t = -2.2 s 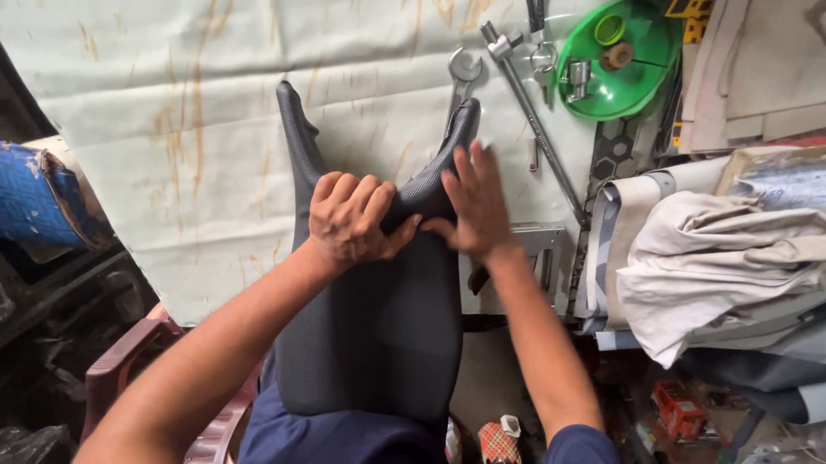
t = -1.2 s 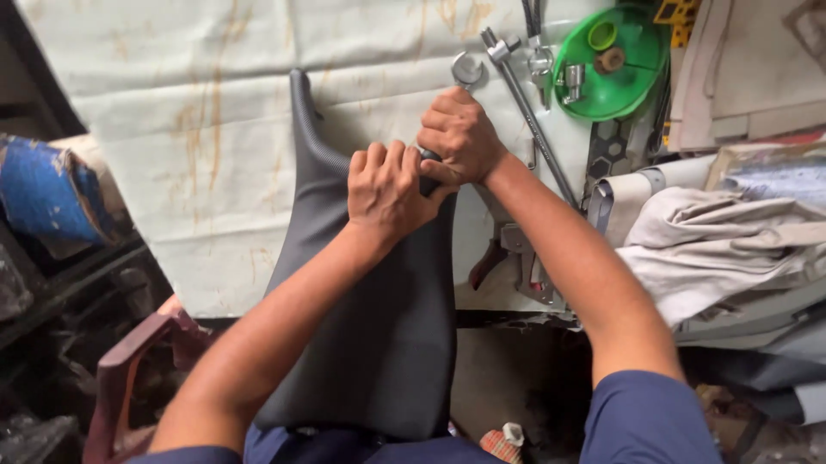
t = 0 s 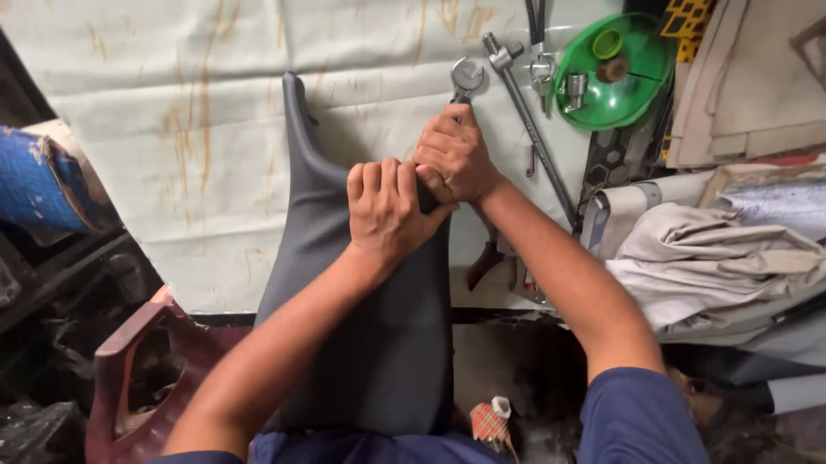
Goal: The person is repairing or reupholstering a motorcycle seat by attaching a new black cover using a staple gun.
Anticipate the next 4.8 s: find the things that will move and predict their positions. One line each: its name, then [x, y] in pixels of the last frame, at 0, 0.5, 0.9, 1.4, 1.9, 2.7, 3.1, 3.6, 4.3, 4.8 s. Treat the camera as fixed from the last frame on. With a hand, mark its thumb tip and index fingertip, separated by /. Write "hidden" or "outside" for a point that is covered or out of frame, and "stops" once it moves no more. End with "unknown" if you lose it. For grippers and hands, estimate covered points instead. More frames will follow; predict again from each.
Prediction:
large black forked motorcycle seat: [361, 294] [369, 324] [408, 440] [356, 381] [321, 383] [275, 379] [267, 372] [293, 392] [378, 393] [338, 418]
silver staple gun: [506, 264] [506, 264] [506, 264] [506, 264] [506, 264] [506, 264] [506, 264] [506, 264] [506, 264] [594, 249]
left hand: [452, 201]/[411, 172] [443, 207]/[399, 199] outside [395, 281]/[355, 270] [342, 255]/[319, 248] [313, 276]/[296, 252] [336, 274]/[307, 246] [313, 278]/[294, 276] outside outside
right hand: [416, 171]/[420, 160] [464, 260]/[462, 233] [439, 389]/[470, 340] [394, 378]/[383, 355] [341, 285]/[343, 225] [317, 247]/[341, 228] [319, 244]/[352, 235] [370, 299]/[378, 248] [472, 376]/[488, 343] [529, 261]/[550, 240]

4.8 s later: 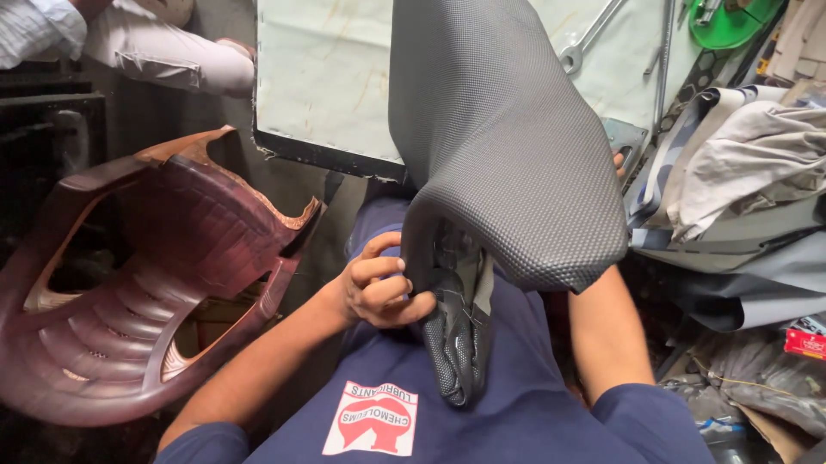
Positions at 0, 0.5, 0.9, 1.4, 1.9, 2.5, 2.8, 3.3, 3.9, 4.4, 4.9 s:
large black forked motorcycle seat: [497, 142] [494, 124] [486, 118] [477, 127] [485, 111] [489, 101] [484, 125] [498, 107] [501, 106] [493, 119] [515, 108]
silver staple gun: [625, 144] [532, 319] [520, 320] [506, 310] [513, 305] [528, 306] [527, 319] [519, 291] [518, 301] [507, 308] [520, 311]
left hand: [429, 284]/[434, 299] [435, 288]/[435, 300] [431, 281]/[430, 293] [429, 276]/[429, 289] [436, 276]/[438, 287] [437, 264]/[436, 270] [435, 271]/[439, 277] [432, 289]/[436, 270] [424, 245]/[437, 253] [433, 264]/[434, 256] [434, 253]/[439, 248]
right hand: [578, 144]/[585, 141] [592, 349]/[538, 289] [581, 345]/[513, 284] [558, 322]/[507, 277] [553, 327]/[504, 267] [572, 317]/[506, 286] [537, 315]/[527, 298] [581, 318]/[513, 254] [551, 325]/[501, 256] [515, 300]/[482, 258] [576, 334]/[510, 264]

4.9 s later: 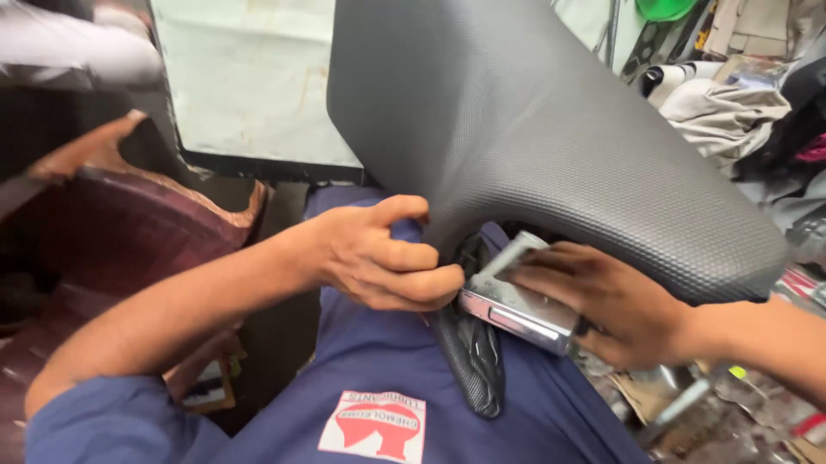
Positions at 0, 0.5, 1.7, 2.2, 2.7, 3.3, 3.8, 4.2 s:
large black forked motorcycle seat: [510, 116] [499, 108] [501, 93] [516, 90] [522, 94] [535, 98] [519, 91] [526, 68]
silver staple gun: [519, 304] [494, 288] [488, 260] [470, 277] [496, 261] [505, 266] [493, 249] [500, 213]
left hand: [437, 279]/[443, 275] [423, 292]/[427, 275] [414, 292]/[424, 211] [428, 308]/[495, 131] [430, 311]/[496, 133] [429, 312]/[502, 120] [436, 306]/[505, 99] [387, 288]/[484, 14]
right hand: [578, 328]/[510, 268] [536, 322]/[492, 253] [530, 299]/[488, 237] [493, 306]/[466, 263] [539, 291]/[502, 223] [556, 303]/[503, 225] [531, 272]/[504, 194] [534, 284]/[505, 175]

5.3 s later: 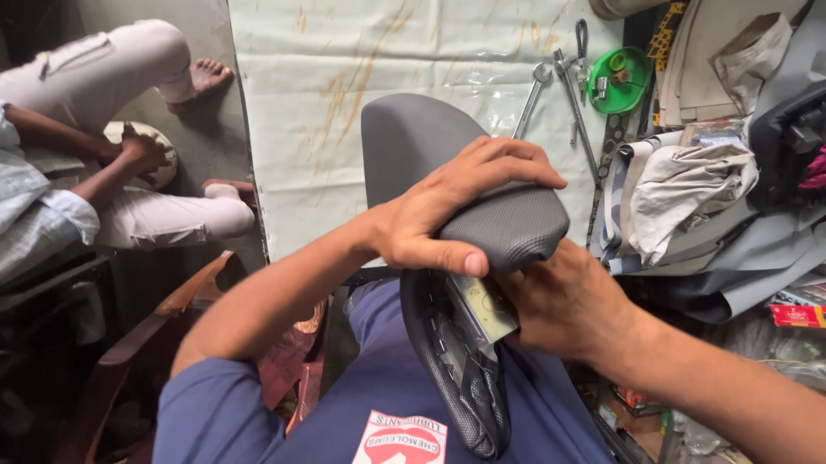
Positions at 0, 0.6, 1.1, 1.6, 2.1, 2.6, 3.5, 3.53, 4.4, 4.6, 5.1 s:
large black forked motorcycle seat: [439, 206] [445, 226] [440, 226] [441, 254] [431, 271] [453, 305] [437, 274] [438, 274] [471, 256] [468, 249] [467, 216]
silver staple gun: [483, 303] [485, 285] [472, 280] [518, 285] [499, 282] [611, 262] [535, 247] [526, 243] hidden hidden [529, 224]
left hand: [479, 277]/[545, 183] [448, 252]/[521, 181] [463, 247]/[523, 180] [421, 297]/[477, 198] [426, 207]/[449, 157] [495, 262]/[557, 210] [486, 232]/[533, 190] [482, 230]/[531, 194] [463, 236]/[474, 201] [458, 230]/[467, 189] [428, 213]/[432, 173]
right hand: [491, 309]/[479, 250] [505, 339]/[494, 269] [466, 300]/[481, 253] [536, 334]/[515, 271] [512, 323]/[512, 275] [621, 307]/[620, 268] [552, 282]/[550, 246] [540, 274]/[540, 246] [502, 236]/[513, 228] [509, 217]/[513, 216] [562, 220]/[573, 209]

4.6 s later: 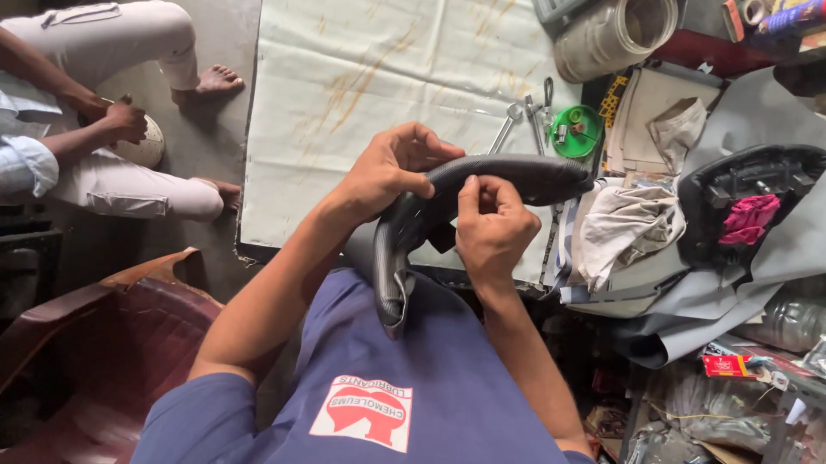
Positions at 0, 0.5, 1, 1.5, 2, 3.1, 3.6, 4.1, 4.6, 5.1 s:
large black forked motorcycle seat: [432, 209] [431, 176] [427, 137] [413, 153] [419, 148] [417, 120] [410, 115] [421, 139] [363, 145] [386, 9]
left hand: [425, 190]/[435, 152] [400, 166]/[407, 139] [414, 224]/[429, 208] [384, 203]/[352, 161] [372, 193]/[348, 158] [374, 205]/[366, 229] [393, 208]/[383, 219] [379, 164]/[354, 168] [357, 139]/[355, 132] [398, 68]/[396, 57]
right hand: [469, 180]/[472, 183] [520, 228]/[530, 222] [517, 250]/[503, 246] [405, 184]/[438, 156] [445, 214]/[462, 215] outside [421, 162]/[424, 145] unknown

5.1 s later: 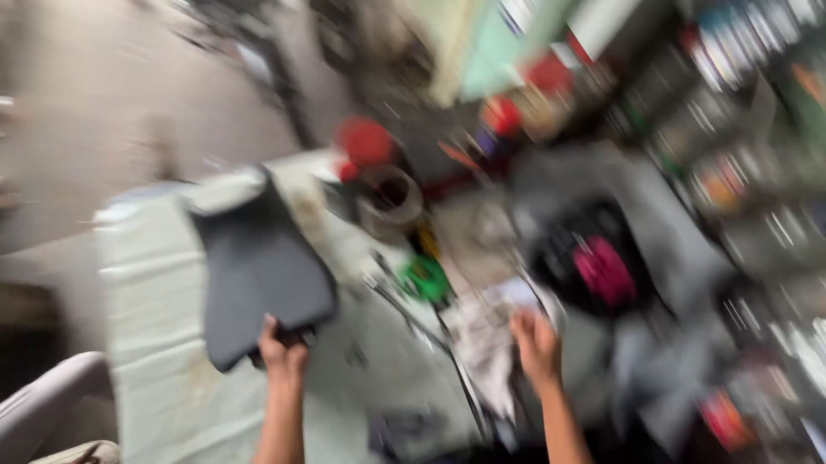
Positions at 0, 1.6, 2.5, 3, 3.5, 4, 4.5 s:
large black forked motorcycle seat: [261, 271] [280, 257] stops
small black pillion seat with pink rag underneath: [594, 258] [276, 415] [239, 387] [239, 387] [239, 387] outside outside
grey vinyl cover sheet: [600, 193] [600, 193] [600, 193] [486, 229] [336, 365] [246, 391] [161, 373]
left hand: [268, 318]/[271, 306] [320, 364]/[355, 338] unknown
right hand: [514, 323]/[514, 318] [379, 355]/[364, 351] [591, 263]/[585, 265] [450, 315]/[440, 326] [371, 445]/[372, 442] outside/[331, 459] outside

